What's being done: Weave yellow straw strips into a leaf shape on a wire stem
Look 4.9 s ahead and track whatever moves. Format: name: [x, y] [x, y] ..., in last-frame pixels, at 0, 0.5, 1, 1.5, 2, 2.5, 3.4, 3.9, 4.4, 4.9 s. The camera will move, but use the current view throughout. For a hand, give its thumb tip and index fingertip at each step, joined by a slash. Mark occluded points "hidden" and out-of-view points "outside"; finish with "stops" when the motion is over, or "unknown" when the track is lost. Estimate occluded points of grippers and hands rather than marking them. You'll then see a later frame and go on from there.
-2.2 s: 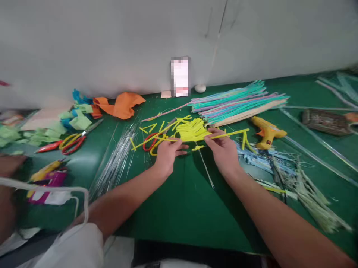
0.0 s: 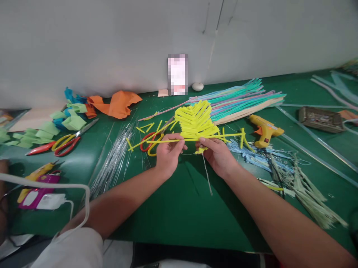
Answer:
long yellow strip: [193, 139] [204, 139] [204, 140] [205, 140] [208, 139] [208, 140] [216, 140] stops
left hand: [182, 139]/[179, 138] [174, 134]/[176, 132] [174, 134]/[177, 142] [173, 132]/[176, 141] [178, 134]/[174, 140] [177, 135]/[168, 139] [178, 131]/[176, 130] [181, 132]/[179, 131] [181, 134]/[177, 132] [179, 133]/[176, 133]

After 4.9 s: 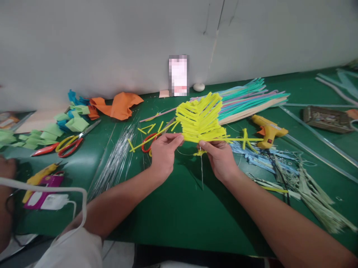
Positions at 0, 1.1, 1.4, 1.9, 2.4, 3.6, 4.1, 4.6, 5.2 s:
woven yellow leaf on wire stem: [200, 121] [188, 121] [191, 122] [193, 124] [191, 121] [186, 119] [193, 122] [187, 121] [190, 121]
long yellow strip: [219, 139] [212, 135] [212, 135] [209, 138] [209, 136] [208, 133] [213, 133] [206, 138] [206, 138]
left hand: [180, 134]/[177, 134] [170, 132]/[170, 132] [173, 133]/[172, 132] [177, 135]/[175, 134] [176, 134]/[174, 132] [171, 131]/[170, 131] [178, 136]/[179, 136] [183, 139]/[179, 144] [184, 140]/[179, 145]
right hand: [196, 142]/[198, 143] [207, 134]/[206, 136] [212, 131]/[211, 144] [214, 130]/[220, 133] [213, 131]/[220, 130] [208, 133]/[208, 137] [211, 131]/[211, 137] [201, 138]/[201, 142] [204, 137]/[204, 142]

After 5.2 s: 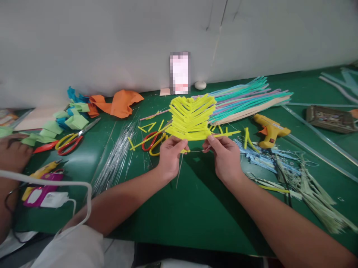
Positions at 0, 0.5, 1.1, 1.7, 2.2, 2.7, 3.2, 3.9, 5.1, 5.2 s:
woven yellow leaf on wire stem: [191, 120] [192, 120] [193, 119] [192, 118] [193, 119] [192, 119] [193, 119] [199, 122] [196, 142] [196, 140]
left hand: [186, 139]/[180, 144] [186, 139]/[180, 144] [185, 138]/[179, 143] [186, 139]/[179, 143] [188, 140]/[182, 143] [187, 138]/[181, 142] [188, 138]/[181, 142] [191, 141]/[186, 145] [175, 143]/[178, 141] [176, 141]/[180, 141]
right hand: [206, 136]/[205, 141] [209, 134]/[206, 143] [208, 136]/[206, 141] [208, 135]/[208, 131] [208, 134]/[205, 135] [206, 134]/[205, 134] [206, 134]/[207, 138] [198, 141]/[200, 139] [198, 144]/[196, 143] [194, 151]/[192, 148]

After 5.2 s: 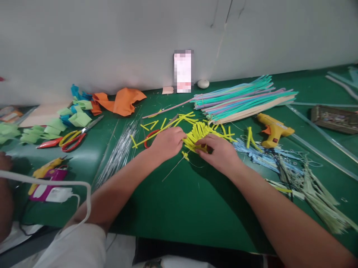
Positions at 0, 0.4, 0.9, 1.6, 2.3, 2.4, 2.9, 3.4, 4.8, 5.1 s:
woven yellow leaf on wire stem: [199, 138] [201, 143] [204, 150] [205, 149] [205, 149] [205, 149] [205, 149] [203, 150] [208, 148] [208, 148]
red and yellow handled scissors: [155, 135] [155, 135] [155, 135] [155, 135] [155, 135] [155, 135] [155, 135] [163, 133] [159, 122] [153, 115]
yellow strip with short crosspieces: [154, 134] [154, 134] [154, 134] [154, 134] [154, 134] [154, 134] [154, 134] hidden [171, 118] [158, 119]
left hand: [179, 139]/[182, 139] [180, 142]/[182, 142] [182, 147]/[184, 150] [186, 149]/[186, 151] [183, 148]/[185, 147] [184, 149]/[185, 147] [185, 146]/[183, 149] [161, 139]/[157, 137] [149, 132]/[147, 120] [149, 125]/[142, 118]
right hand: [196, 149]/[194, 147] [196, 156]/[201, 158] [196, 150]/[207, 161] [196, 146]/[207, 160] [195, 149]/[205, 159] [196, 149]/[204, 159] [196, 149]/[204, 159] [196, 146]/[198, 149] [189, 151]/[186, 136] [189, 152]/[185, 140]

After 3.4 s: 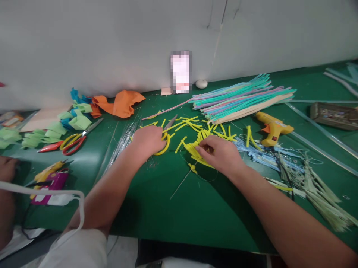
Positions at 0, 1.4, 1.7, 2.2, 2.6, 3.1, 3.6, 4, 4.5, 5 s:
woven yellow leaf on wire stem: [202, 150] [207, 148] [207, 148] [209, 148] [212, 149] [212, 155] stops
red and yellow handled scissors: [162, 134] [158, 124] [152, 117] [158, 116] [164, 122] [173, 133] [175, 139] [167, 138] [161, 157] [168, 159]
yellow strip with short crosspieces: hidden [171, 119] [158, 120] [152, 123] [148, 125] stops
left hand: [161, 140]/[156, 138] [149, 133]/[146, 122] [148, 126]/[142, 120] [152, 112]/[168, 120] [161, 129]/[157, 122] [167, 138]/[161, 129] [170, 146]/[166, 134] [160, 146]/[157, 135] [151, 163]/[153, 151] [156, 163]/[158, 155]
right hand: [195, 146]/[198, 149] [189, 151]/[186, 137] [188, 153]/[185, 141] [188, 154]/[186, 145] [194, 152]/[191, 151] [195, 147]/[194, 143] [192, 148]/[192, 149] [193, 147]/[190, 147] [202, 143]/[191, 141] [201, 142]/[191, 141]

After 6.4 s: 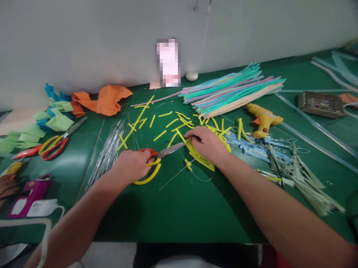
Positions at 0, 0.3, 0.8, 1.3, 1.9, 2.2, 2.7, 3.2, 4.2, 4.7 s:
woven yellow leaf on wire stem: [204, 152] [204, 153] [203, 153] [204, 152] [203, 153] [203, 153] [201, 152] [205, 152] [199, 142] [191, 121]
red and yellow handled scissors: [158, 156] [157, 157] [161, 156] [165, 155] [163, 155] [165, 156] [152, 140] [150, 138] [146, 142] [146, 142]
left hand: [148, 159]/[141, 159] [147, 160]/[142, 159] [149, 161]/[145, 155] [152, 159]/[150, 156] [155, 159]/[150, 157] [156, 159]/[151, 159] [148, 146]/[139, 146] [146, 143]/[138, 139] [180, 134]/[177, 139] [161, 122]/[161, 127]
right hand: [191, 136]/[182, 138] [191, 137]/[181, 138] [194, 139]/[181, 131] [194, 138]/[182, 129] [194, 138]/[183, 131] [194, 138]/[183, 131] [195, 133]/[188, 122] [187, 144]/[184, 145] [209, 128]/[205, 116] [208, 121]/[209, 124]

